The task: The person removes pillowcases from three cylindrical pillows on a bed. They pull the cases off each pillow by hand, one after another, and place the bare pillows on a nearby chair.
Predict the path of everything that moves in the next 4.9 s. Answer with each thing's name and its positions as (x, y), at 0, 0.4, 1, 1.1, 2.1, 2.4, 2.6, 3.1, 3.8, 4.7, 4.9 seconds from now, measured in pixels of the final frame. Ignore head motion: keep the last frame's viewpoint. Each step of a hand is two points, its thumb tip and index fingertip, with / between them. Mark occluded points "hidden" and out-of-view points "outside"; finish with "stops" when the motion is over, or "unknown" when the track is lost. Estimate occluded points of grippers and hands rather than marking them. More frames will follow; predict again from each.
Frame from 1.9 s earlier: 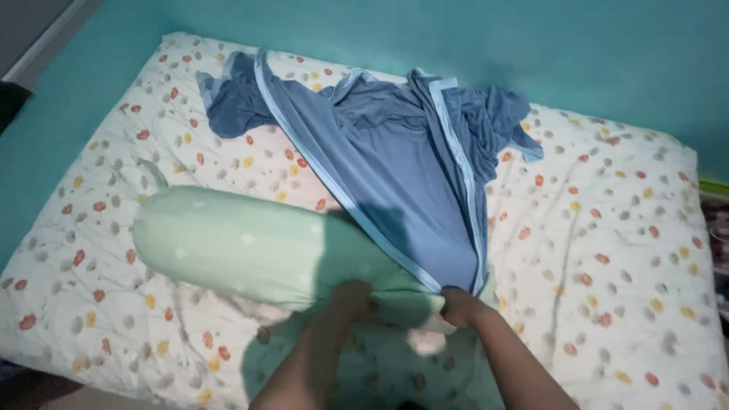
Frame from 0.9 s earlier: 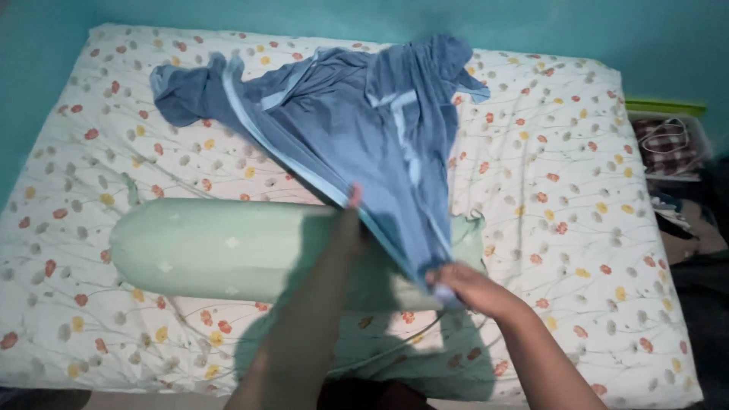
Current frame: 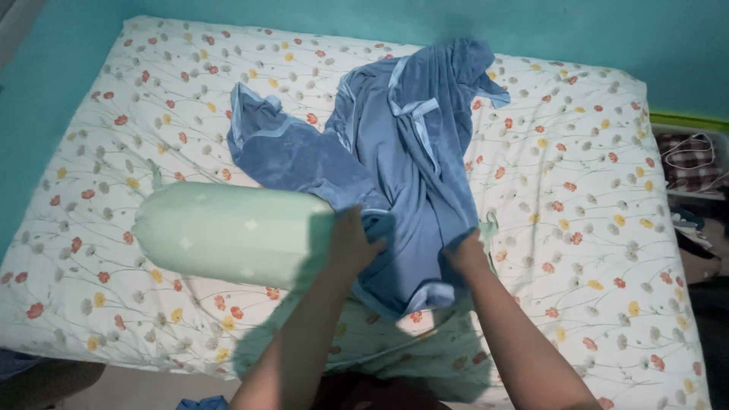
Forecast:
blue blanket with light blue trim: (393, 177) (393, 177) (354, 190) (356, 195) (349, 190) (338, 145) (346, 147) (243, 177) (237, 180) (228, 174) (207, 177)
left hand: (381, 239)/(354, 199) (387, 255)/(390, 234) (315, 201)/(329, 207) (316, 211)/(329, 208) (264, 209)/(284, 186) (224, 194)/(264, 169) (226, 205)/(263, 176) (115, 281)/(146, 243) (108, 339)/(126, 302) (153, 326)/(150, 294) (135, 331)/(129, 300)
right hand: (444, 250)/(480, 228) (424, 243)/(419, 240) (373, 280)/(341, 245) (363, 234)/(357, 198) (373, 169)/(346, 176) (385, 216)/(415, 166) (376, 219)/(381, 180) (298, 179)/(281, 160) unknown

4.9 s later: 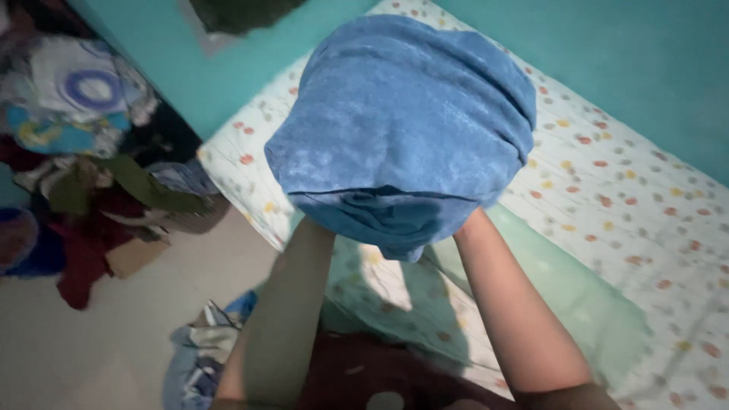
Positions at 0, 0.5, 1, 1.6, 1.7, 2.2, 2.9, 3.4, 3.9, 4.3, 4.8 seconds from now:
blue blanket with light blue trim: (401, 134) (403, 131) (396, 122) (372, 113) (390, 89) stops
white floral bed sheet: (558, 211) (558, 211) (558, 211) (558, 211) (558, 211) (558, 211) (558, 211) (386, 4) (391, 3) (391, 1) (408, 31)
left hand: (327, 216)/(333, 191) (307, 181)/(311, 155) (330, 105)/(335, 77) (316, 102)/(321, 81) (313, 95)/(315, 71) (279, 118)/(266, 102) (267, 110)/(247, 105) (268, 109)/(249, 114) (252, 104)/(249, 121) (275, 106)/(271, 123) (316, 110)/(317, 123)

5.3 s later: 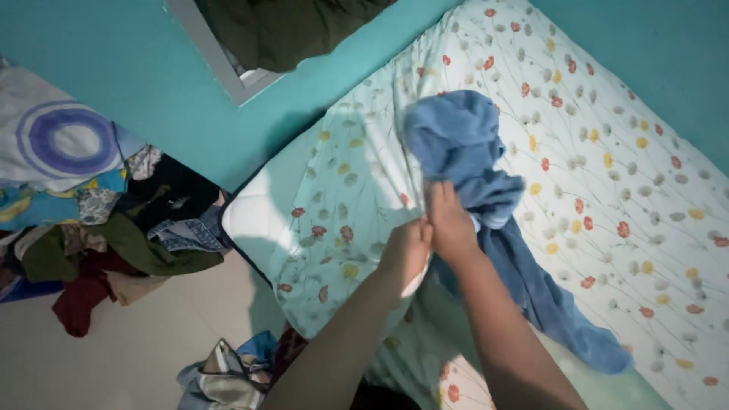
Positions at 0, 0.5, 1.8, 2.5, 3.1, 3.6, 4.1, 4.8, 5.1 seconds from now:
blue blanket with light blue trim: (478, 182) (478, 182) (482, 154) (387, 145) (372, 114) (360, 166) (329, 182) (304, 186) (298, 186)
white floral bed sheet: (558, 216) (583, 229) (605, 213) (579, 167) (555, 141) (555, 141) (560, 177) (569, 212) (592, 240)
left hand: (429, 224)/(429, 231) (377, 201)/(349, 209) (419, 213)/(419, 203) (427, 202)/(421, 179) (401, 109)/(366, 85) (390, 157)/(392, 135) (419, 170)/(412, 151) (401, 208)/(403, 182) (411, 241)/(408, 232)
right hand: (424, 221)/(426, 191) (406, 240)/(410, 225) (498, 184)/(521, 165) (418, 203)/(473, 159) (420, 139)/(413, 110) (407, 139)/(441, 119) (410, 188)/(425, 173) (478, 206)/(483, 179) (490, 206)/(494, 185)

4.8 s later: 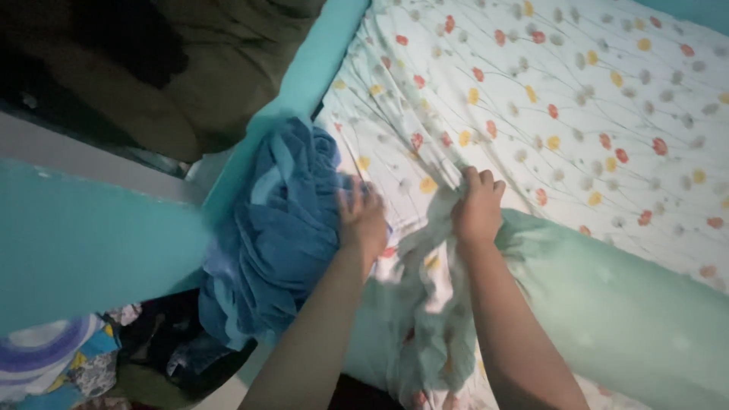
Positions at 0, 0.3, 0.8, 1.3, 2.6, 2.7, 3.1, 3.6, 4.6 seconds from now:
mint green bolster pillowcase: (632, 313) (632, 313) (632, 313) outside outside outside outside outside outside
white bolster pillow: hidden hidden hidden hidden hidden hidden hidden (525, 366) (597, 372)
white floral bed sheet: (558, 165) (590, 185) (631, 244) stops
left hand: (387, 229)/(380, 200) (410, 256)/(403, 244) (490, 301)/(493, 276) (513, 305)/(509, 302) (501, 385)/(490, 378) (480, 379)/(470, 377) (459, 351)/(442, 350) (464, 394)/(471, 307) (562, 354)/(534, 321)
right hand: (468, 204)/(463, 174) (482, 209)/(479, 186) (520, 303)/(527, 298) (578, 345)/(582, 342) (582, 403)/(592, 405) (570, 402)/(588, 409) (619, 409)/outside (580, 409)/(597, 354) outside

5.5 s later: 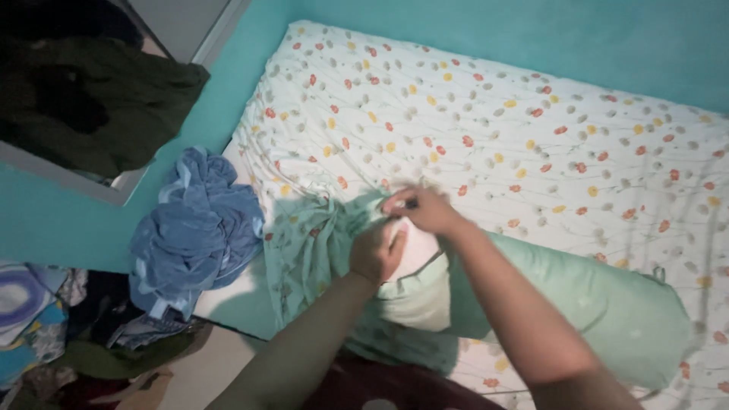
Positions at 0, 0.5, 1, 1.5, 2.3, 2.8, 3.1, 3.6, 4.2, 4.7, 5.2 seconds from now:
mint green bolster pillowcase: (541, 302) (545, 296) (500, 274) (498, 255) (491, 241) (504, 209) (504, 232) (485, 263) (506, 258) (497, 252) (511, 245)
white bolster pillow: (412, 245) (408, 231) (372, 199) (380, 228) (378, 198) (379, 206) (363, 219) (339, 268) (359, 240) (353, 202) (369, 210)
left hand: (405, 230)/(400, 226) (398, 227)/(390, 222) (364, 183)/(358, 198) (359, 184)/(354, 187) (375, 187)/(367, 178) (359, 178)/(355, 168) (365, 194)/(359, 190) (353, 235)/(346, 227) (349, 203)/(342, 212) (352, 235)/(362, 207) (357, 207)/(371, 199)
right hand: (394, 204)/(394, 199) (419, 221)/(417, 217) (359, 239)/(360, 215) (400, 266)/(387, 252) (352, 245)/(355, 234) (408, 240)/(416, 240) (384, 199)/(391, 194) (357, 240)/(350, 228) (424, 222)/(424, 222) (391, 237)/(384, 214) (393, 256)/(400, 237)

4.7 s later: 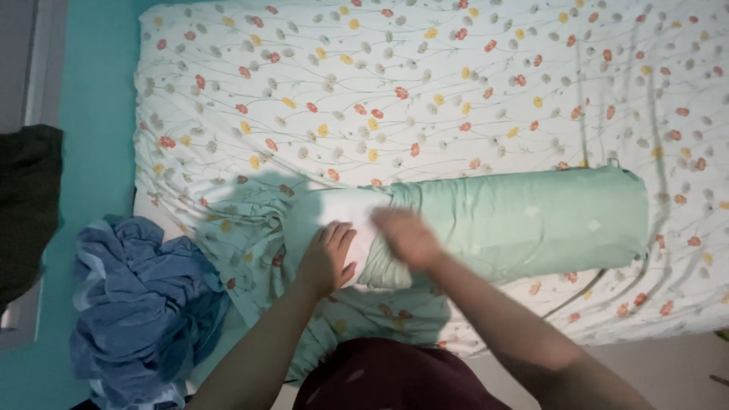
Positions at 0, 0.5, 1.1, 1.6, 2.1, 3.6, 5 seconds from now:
mint green bolster pillowcase: (513, 225) (523, 213) (532, 214) (530, 232) (531, 234) (560, 222) (520, 257)
white bolster pillow: (339, 228) (352, 219) (368, 237) (365, 279) (366, 286) (386, 231) (343, 238)
left hand: (354, 265)/(353, 230) (338, 221)/(349, 206) (381, 210)/(372, 205) (388, 264)/(370, 232) (393, 263)/(372, 233) (380, 220)/(381, 197) (376, 251)/(389, 225)
right hand: (392, 245)/(375, 223) (403, 265)/(401, 240) (408, 248)/(417, 245) (379, 228)/(388, 201) (383, 232)/(383, 227) (480, 260)/(482, 240) (450, 239)/(442, 215)

